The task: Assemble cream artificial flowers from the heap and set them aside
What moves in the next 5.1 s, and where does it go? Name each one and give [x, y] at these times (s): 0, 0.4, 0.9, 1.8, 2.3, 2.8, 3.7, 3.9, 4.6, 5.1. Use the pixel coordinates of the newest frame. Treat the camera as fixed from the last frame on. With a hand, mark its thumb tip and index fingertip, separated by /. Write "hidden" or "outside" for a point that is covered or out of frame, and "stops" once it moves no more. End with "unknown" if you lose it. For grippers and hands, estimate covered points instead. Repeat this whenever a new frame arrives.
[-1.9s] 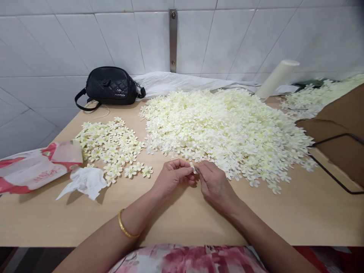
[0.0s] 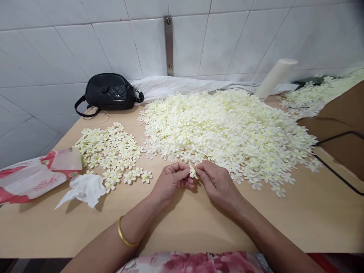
cream artificial flower: [193, 171] [194, 169] [192, 168] [195, 171] [191, 173] [191, 169] [187, 165] stops
left hand: [191, 169]/[191, 173] [194, 172]/[195, 176] [193, 170]/[193, 178] [192, 168]/[191, 176] [190, 168]/[188, 174] [190, 165]/[187, 173] [184, 165]/[186, 171] [186, 165]/[187, 171] [189, 170]/[185, 171] [188, 166]/[183, 168]
right hand: [200, 171]/[196, 178] [200, 169]/[197, 174] [200, 170]/[196, 178] [201, 172]/[196, 178] [205, 165]/[202, 172] [232, 116]/[227, 122] [197, 173]/[188, 172] [198, 172]/[189, 173] [202, 157]/[200, 164] [223, 121]/[219, 118]

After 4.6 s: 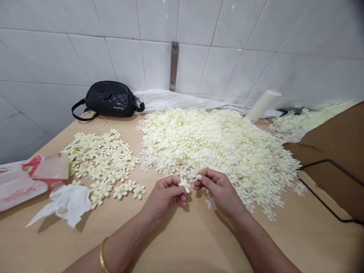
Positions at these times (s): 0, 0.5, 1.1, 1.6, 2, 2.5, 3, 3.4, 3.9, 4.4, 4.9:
left hand: [187, 188]/[182, 188] [186, 184]/[180, 186] [186, 192]/[183, 191] [186, 191]/[185, 191] [187, 188]/[189, 192] [187, 188]/[189, 191] [185, 188]/[185, 190] [185, 187]/[182, 191] [186, 190]/[182, 193] [186, 185]/[180, 190] [184, 185]/[181, 190]
right hand: [199, 175]/[198, 182] [221, 140]/[216, 137] [192, 191]/[183, 189] [191, 190]/[186, 192] [193, 188]/[187, 191] [193, 187]/[187, 190] [193, 186]/[189, 192] [192, 194]/[184, 191] [195, 186]/[192, 193] [233, 135]/[227, 135] [193, 189]/[182, 185]

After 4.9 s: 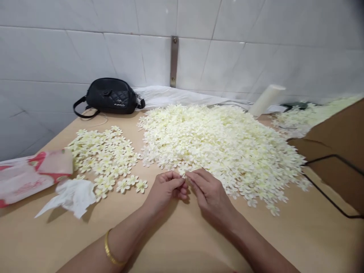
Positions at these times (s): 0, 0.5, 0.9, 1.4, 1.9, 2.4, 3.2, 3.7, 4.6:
cream artificial flower: [184, 174] [183, 180] [187, 180] [189, 182] [189, 180] [189, 183] [188, 181] [188, 180] [189, 186]
left hand: [185, 179]/[182, 184] [188, 183]/[186, 186] [191, 182]/[191, 187] [193, 185]/[192, 190] [192, 185]/[191, 189] [192, 185]/[190, 189] [189, 183]/[186, 186] stops
right hand: [194, 183]/[183, 179] [193, 183]/[183, 181] [194, 184]/[185, 188] [194, 184]/[189, 191] [194, 183]/[186, 189] [193, 182]/[188, 189] [193, 182]/[185, 184] stops

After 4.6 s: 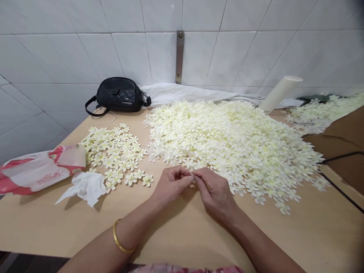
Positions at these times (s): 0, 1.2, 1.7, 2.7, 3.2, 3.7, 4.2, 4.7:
cream artificial flower: [192, 179] [198, 182] [198, 182] [198, 182] [204, 176] [196, 168] [195, 170] [198, 172]
left hand: [195, 177]/[191, 181] [195, 152]/[191, 158] [189, 125]/[188, 128] [191, 164]/[189, 169] [196, 163]/[198, 170] [195, 167]/[192, 170] [195, 167]/[193, 173] [199, 170]/[202, 174]
right hand: [198, 178]/[190, 177] [237, 131]/[232, 131] [231, 152]/[226, 152] [204, 181]/[199, 180] [204, 171]/[198, 173] [201, 164]/[197, 163] [199, 170]/[191, 172] [202, 170]/[194, 174]

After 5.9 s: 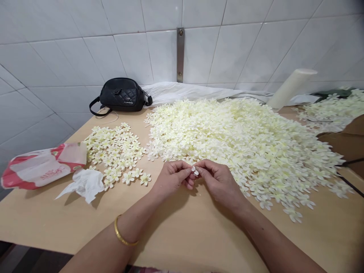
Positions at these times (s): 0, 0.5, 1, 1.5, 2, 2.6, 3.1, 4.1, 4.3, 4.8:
cream artificial flower: [195, 171] [207, 157] [205, 159] [215, 149] [198, 166] [211, 153] [221, 148] [197, 170] [185, 168] [185, 169]
left hand: [197, 170]/[196, 176] [187, 165]/[185, 172] [184, 164]/[186, 170] [214, 136]/[207, 148] [202, 167]/[204, 170] [189, 160]/[187, 164] [204, 120]/[198, 127] [179, 112]/[175, 114] [140, 146]/[142, 151] [156, 212]/[168, 202]
right hand: [198, 168]/[192, 174] [212, 155]/[211, 157] [210, 156]/[208, 159] [224, 153]/[219, 153] [205, 169]/[198, 170] [216, 154]/[212, 156] [229, 149]/[223, 150] [203, 171]/[198, 165] [197, 180]/[191, 173] [191, 177]/[187, 175]

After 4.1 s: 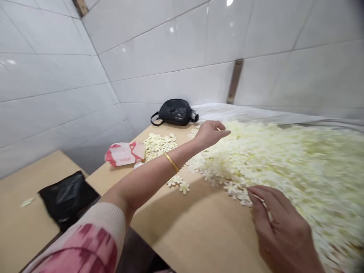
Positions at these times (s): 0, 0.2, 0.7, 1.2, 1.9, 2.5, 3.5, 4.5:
cream artificial flower: [245, 197] [230, 190] [229, 191] hidden hidden hidden hidden hidden
cream artificial flower: hidden hidden [203, 211] [215, 224] [215, 218] [218, 225] [224, 209] [230, 178]
left hand: [230, 132]/[225, 133] [189, 155]/[188, 160] [193, 221]/[205, 217] [200, 250]/[219, 240] [214, 245]/[223, 240] [216, 253]/[221, 248] [228, 213]/[226, 209] [230, 178]/[230, 176]
right hand: [253, 200]/[246, 192] [243, 207]/[237, 197] [236, 202]/[231, 199] [237, 244]/[220, 225] [234, 254]/[217, 227] [231, 228]/[218, 218] [230, 207]/[225, 205] [240, 196]/[229, 178]

